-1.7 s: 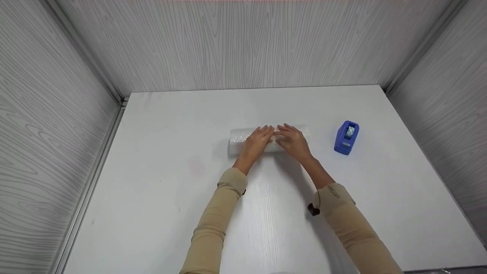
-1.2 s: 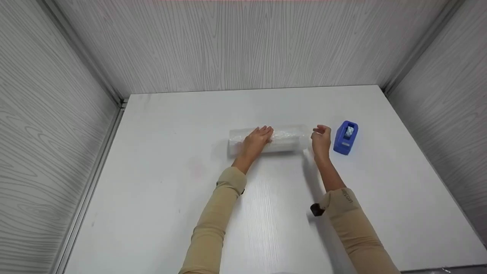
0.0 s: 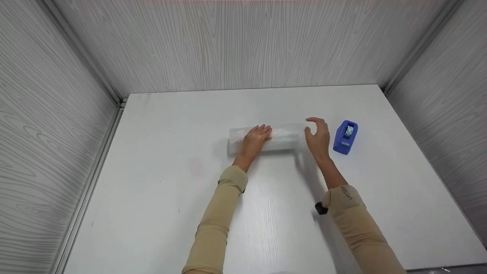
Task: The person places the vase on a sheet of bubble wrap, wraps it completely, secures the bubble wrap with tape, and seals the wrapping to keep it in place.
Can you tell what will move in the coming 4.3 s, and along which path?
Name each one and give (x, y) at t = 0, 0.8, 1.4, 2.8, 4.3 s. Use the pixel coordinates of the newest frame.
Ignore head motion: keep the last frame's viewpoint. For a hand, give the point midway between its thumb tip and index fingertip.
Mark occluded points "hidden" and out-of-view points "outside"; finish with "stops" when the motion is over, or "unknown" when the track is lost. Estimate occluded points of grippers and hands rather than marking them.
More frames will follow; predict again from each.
blue tape dispenser: (345, 137) (345, 137) (345, 137) (345, 136) (335, 136)
right hand: (296, 121) (272, 129) (272, 129) (344, 137) (346, 135)

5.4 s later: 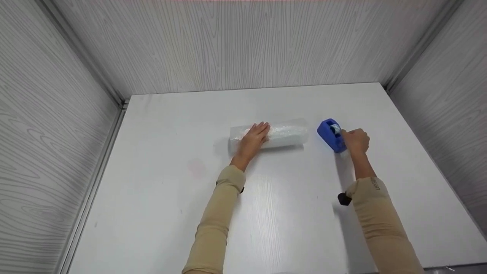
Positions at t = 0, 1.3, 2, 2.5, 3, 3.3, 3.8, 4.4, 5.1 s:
right hand: (342, 130) (338, 136) (343, 135) (341, 138) (347, 142) (342, 143) stops

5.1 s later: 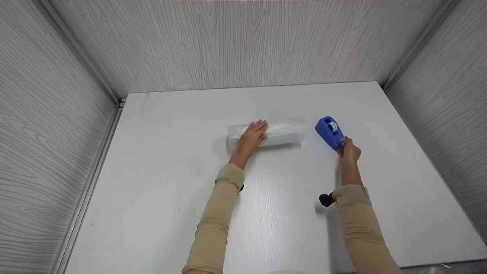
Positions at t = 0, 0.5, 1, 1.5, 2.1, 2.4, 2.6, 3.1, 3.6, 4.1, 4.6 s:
strip of clear tape: hidden hidden hidden (343, 147) (313, 139) (286, 131) (278, 130) (274, 132) (274, 132) (272, 131) hidden
right hand: (341, 139) (342, 138) (341, 140) (342, 142) (309, 132) (285, 124) (276, 123) (273, 126) (272, 127) (265, 125) unknown

